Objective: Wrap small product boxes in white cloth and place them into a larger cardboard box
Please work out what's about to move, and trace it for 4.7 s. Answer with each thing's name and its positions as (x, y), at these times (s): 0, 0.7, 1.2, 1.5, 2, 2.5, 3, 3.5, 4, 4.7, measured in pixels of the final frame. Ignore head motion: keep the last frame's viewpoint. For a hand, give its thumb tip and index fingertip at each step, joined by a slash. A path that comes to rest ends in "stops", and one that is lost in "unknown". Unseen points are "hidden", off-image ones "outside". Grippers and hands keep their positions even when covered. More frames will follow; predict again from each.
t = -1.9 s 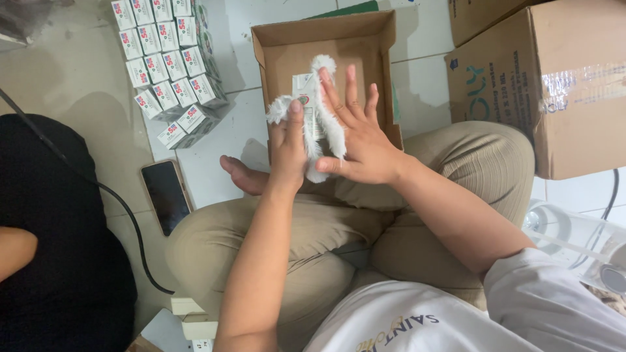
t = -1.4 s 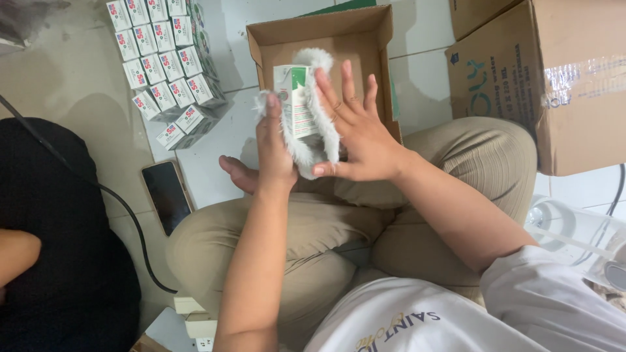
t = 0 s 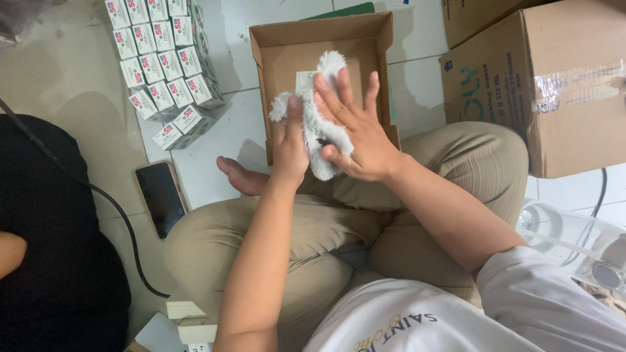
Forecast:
fluffy white cloth: (317, 122) (307, 114) (317, 117) (352, 143) (346, 146) (351, 152) (344, 161) (341, 160) (340, 136) (334, 146)
small green and white product box: (306, 96) (279, 90) (300, 94) (325, 106) (301, 124) (317, 132) (329, 140) (334, 139) (344, 118) (339, 125)
left hand: (292, 101)/(319, 109) (286, 103)/(288, 89) (306, 117)/(290, 93) (299, 118)/(313, 109) (272, 125)/(293, 112) (305, 130)/(307, 122) (310, 129)/(318, 122) (313, 132)/(323, 122) (340, 127)/(347, 121) (303, 114)/(304, 83)
right hand: (322, 154)/(313, 95) (317, 161)/(308, 106) (355, 122)/(336, 109) (414, 111)/(365, 97) (424, 98)/(395, 72) (415, 117)/(370, 111) (388, 141)/(350, 134) (370, 160)/(369, 150) (357, 127)/(350, 100) (347, 116)/(334, 98)

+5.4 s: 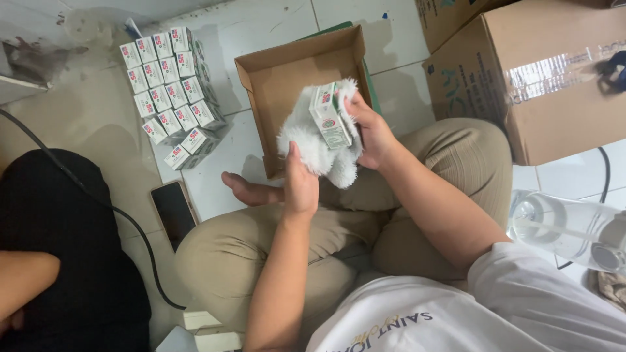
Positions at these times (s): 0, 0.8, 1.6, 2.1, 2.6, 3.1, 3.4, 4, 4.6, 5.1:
fluffy white cloth: (318, 140) (318, 150) (323, 154) (330, 153) (328, 160) (318, 158) (311, 156) (314, 149) (299, 150) (289, 145)
small green and white product box: (330, 115) (315, 136) (323, 149) (327, 153) (320, 157) (312, 161) (308, 164) (297, 159) (289, 159) (284, 150)
left hand: (289, 140)/(305, 120) (304, 152)/(310, 128) (303, 135)/(289, 119) (308, 144)/(325, 138) (308, 152)/(324, 138) (292, 148)/(318, 138) (282, 146)/(309, 136) (256, 169)/(225, 176) (247, 165)/(249, 146) (254, 149)/(281, 124)
right hand: (345, 102)/(337, 87) (319, 141)/(318, 118) (312, 147)/(310, 121) (314, 145)/(316, 128) (321, 156)/(321, 139) (309, 177)/(312, 138) (308, 147)/(311, 154) outside (313, 137)/(312, 103) (307, 169)/(299, 149)

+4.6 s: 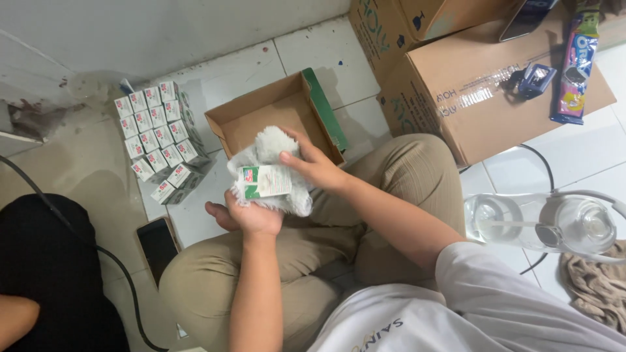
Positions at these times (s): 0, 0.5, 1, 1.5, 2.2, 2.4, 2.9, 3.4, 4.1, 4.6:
fluffy white cloth: (272, 171) (261, 167) (257, 162) (245, 164) (261, 165) (253, 167) (259, 159) (266, 153) (263, 152) (275, 154)
small green and white product box: (265, 182) (257, 172) (261, 173) (243, 174) hidden hidden hidden hidden hidden hidden
left hand: (224, 189)/(228, 175) (231, 175)/(255, 152) (237, 179)/(210, 197) (222, 176)/(236, 157) (253, 162)/(263, 155) (247, 166)/(260, 148) (257, 165)/(266, 152) (281, 163)/(267, 142) (277, 162)/(265, 143) (280, 162)/(277, 147)
right hand: (281, 157)/(280, 129) (277, 184)/(268, 167) (274, 197)/(265, 153) (272, 203)/(259, 175) (273, 231)/(263, 169) (273, 237)/(260, 179) (273, 217)/(263, 167) (274, 204)/(267, 156) (267, 209)/(257, 158) (274, 203)/(266, 155)

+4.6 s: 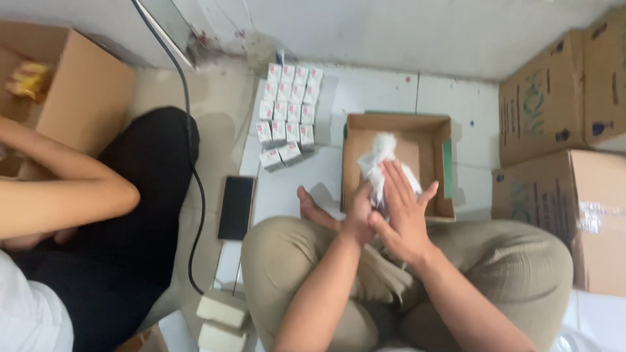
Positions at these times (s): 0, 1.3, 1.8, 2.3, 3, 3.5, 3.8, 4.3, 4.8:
fluffy white cloth: (381, 171) (378, 167) (385, 168) (388, 170) (383, 183) (382, 181) (383, 176) (378, 172) (367, 161)
small green and white product box: hidden hidden hidden (387, 174) (387, 190) (387, 187) (386, 185) (384, 182) (367, 155)
left hand: (377, 180)/(379, 164) (369, 179)/(372, 172) (385, 181)/(378, 162) (394, 193)/(382, 164) (379, 214)/(377, 167) (373, 197)/(381, 168) (385, 187)/(384, 168) (379, 179)/(379, 170) (365, 159)/(362, 155)
right hand: (368, 215)/(379, 168) (377, 227)/(382, 175) (374, 223)/(387, 170) (369, 220)/(393, 171) (375, 224)/(394, 181) (385, 211)/(394, 179) (387, 205)/(391, 178) (368, 218)/(399, 166) (359, 234)/(376, 175)

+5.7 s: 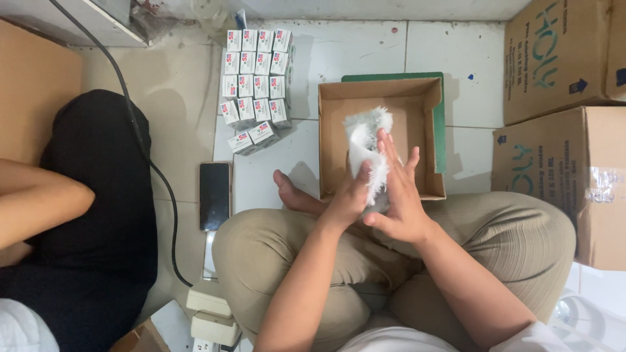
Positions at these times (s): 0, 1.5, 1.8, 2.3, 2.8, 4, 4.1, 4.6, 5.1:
fluffy white cloth: (368, 154) (351, 155) (362, 169) (362, 175) (359, 163) (351, 176) (350, 174) (349, 175) (348, 168)
small green and white product box: hidden (360, 163) (373, 164) (380, 170) (373, 167) (363, 183) (364, 181) (355, 170) (355, 175)
left hand: (374, 168)/(367, 138) (327, 164)/(340, 146) (373, 165)/(360, 149) (372, 183)/(355, 147) (373, 188)/(346, 146) (336, 161)/(345, 155) (335, 161)/(347, 158) (325, 150)/(344, 149) (326, 156)/(323, 155)
right hand: (361, 226)/(376, 141) (395, 160)/(397, 152) (402, 157)/(401, 146) (409, 145)/(394, 165) (399, 160)/(384, 170) (372, 231)/(368, 168) (368, 228)/(368, 163) (382, 190)/(369, 161) (379, 192)/(376, 174)

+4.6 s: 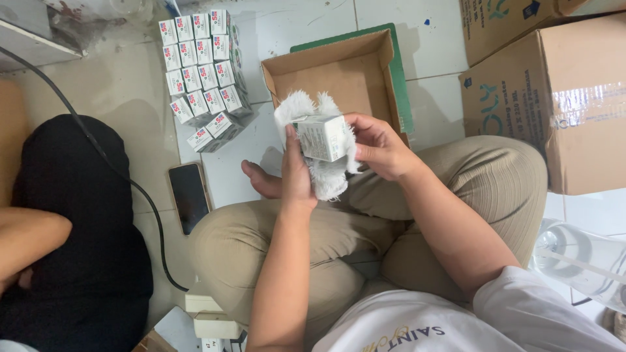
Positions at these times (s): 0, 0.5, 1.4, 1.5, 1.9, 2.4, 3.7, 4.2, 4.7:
fluffy white cloth: (317, 145) (315, 137) (320, 122) (317, 120) (303, 114) (312, 119) (335, 125) (334, 150) (311, 125)
small green and white product box: (322, 138) (324, 143) (332, 132) (325, 137) (313, 132) (324, 141) (345, 143) (346, 144) (323, 153)
left hand: (286, 124)/(310, 119) (291, 130)/(292, 131) (302, 150)/(309, 124) (285, 140)/(305, 119) (287, 130)/(286, 116) (314, 140)/(289, 114) (326, 150)/(316, 151) (315, 138)/(339, 132) (298, 132)/(322, 123)
right hand: (350, 152)/(334, 126) (347, 154)/(341, 137) (359, 125)/(335, 114) (351, 137)/(331, 119) (342, 125)/(327, 116) (341, 145)/(331, 113) (364, 134)/(351, 107) (367, 127)/(344, 133) (346, 162)/(335, 137)

